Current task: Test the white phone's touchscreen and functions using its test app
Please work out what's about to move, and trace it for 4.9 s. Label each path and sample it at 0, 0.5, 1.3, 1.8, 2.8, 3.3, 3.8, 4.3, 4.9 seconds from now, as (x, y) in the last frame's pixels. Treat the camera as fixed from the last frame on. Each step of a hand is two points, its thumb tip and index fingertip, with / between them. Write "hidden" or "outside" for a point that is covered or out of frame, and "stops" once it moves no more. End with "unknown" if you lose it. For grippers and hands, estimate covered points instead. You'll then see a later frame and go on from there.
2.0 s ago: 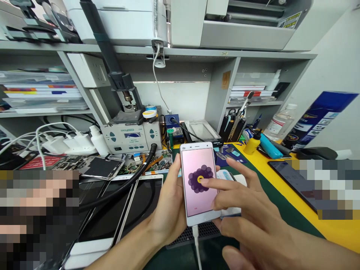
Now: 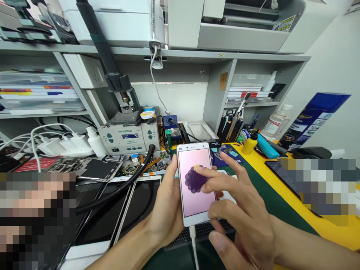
right hand: (217, 229)/(218, 226) (229, 215)/(226, 226) (230, 212)/(228, 222) (223, 217)/(221, 222) (227, 213)/(225, 221) (230, 207)/(230, 225) (229, 208)/(229, 222) (235, 206)/(233, 222) (234, 210)/(232, 229)

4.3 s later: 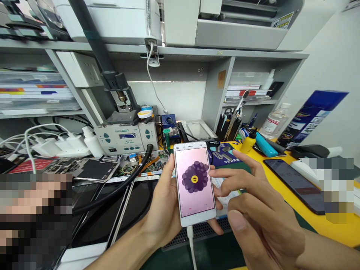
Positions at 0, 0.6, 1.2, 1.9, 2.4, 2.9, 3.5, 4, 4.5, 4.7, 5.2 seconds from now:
right hand: (233, 206)/(230, 222) (232, 210)/(230, 229) (232, 210)/(228, 230) (233, 211)/(226, 231) (233, 212)/(227, 234) (234, 219)/(226, 238) (235, 224)/(226, 239) (232, 228)/(226, 244) (226, 234)/(219, 246) (222, 230)/(216, 241) (225, 244)/(220, 251)

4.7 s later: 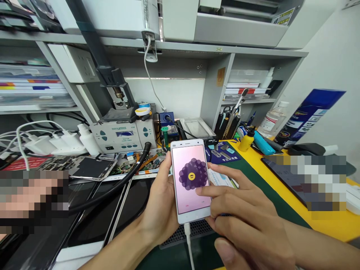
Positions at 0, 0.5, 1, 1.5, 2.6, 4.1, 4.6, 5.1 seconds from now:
right hand: (220, 228)/(214, 239) (223, 241)/(217, 249) (222, 250)/(221, 255) (217, 258)/(212, 252) outside/(211, 258) outside/(205, 252) outside/(206, 253) (212, 254)/(206, 244)

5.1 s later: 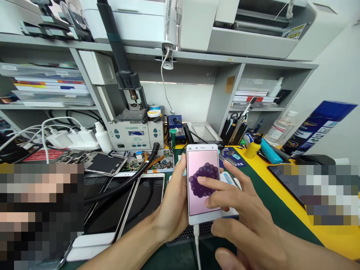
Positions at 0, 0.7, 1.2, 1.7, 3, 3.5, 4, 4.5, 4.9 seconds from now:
white smartphone: (204, 184) (204, 185) (205, 185) (205, 184) (204, 184) (204, 184) (200, 181) stops
left hand: (187, 155)/(217, 163) (189, 154)/(222, 160) (188, 155)/(219, 162) (190, 155)/(219, 162) (189, 157)/(218, 163) (190, 157)/(215, 163) (185, 154)/(215, 165) (183, 155)/(212, 170) (186, 156)/(212, 163)
right hand: (224, 249)/(216, 241) (221, 243)/(217, 233) (212, 245)/(210, 231) (225, 230)/(222, 231) (222, 225)/(223, 227) (215, 223)/(215, 220) (235, 216)/(231, 223) (236, 210)/(229, 217) (222, 189)/(212, 160)

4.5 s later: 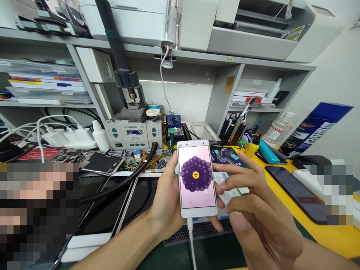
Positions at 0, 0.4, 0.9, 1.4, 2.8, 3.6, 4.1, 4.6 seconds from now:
left hand: (181, 155)/(210, 170) (185, 155)/(211, 162) (185, 156)/(210, 162) (185, 155)/(207, 160) (183, 154)/(210, 159) (182, 155)/(213, 160) (178, 152)/(211, 156) (180, 152)/(213, 159)
right hand: (234, 210)/(227, 217) (220, 189)/(210, 160) (219, 192)/(213, 157) (219, 192)/(209, 162) (227, 188)/(214, 162) (228, 188)/(214, 164) (232, 195)/(213, 187) (235, 199)/(214, 191)

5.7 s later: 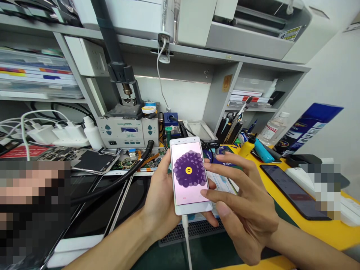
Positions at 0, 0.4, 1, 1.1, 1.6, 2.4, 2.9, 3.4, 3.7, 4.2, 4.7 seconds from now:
right hand: (225, 205)/(207, 199) (224, 204)/(206, 195) (229, 203)/(210, 200) (228, 200)/(209, 196) (228, 207)/(209, 204) (226, 207)/(207, 204) (217, 209)/(198, 196) (222, 209)/(204, 204) (220, 211)/(203, 201) (224, 209)/(205, 206) (224, 209)/(206, 201)

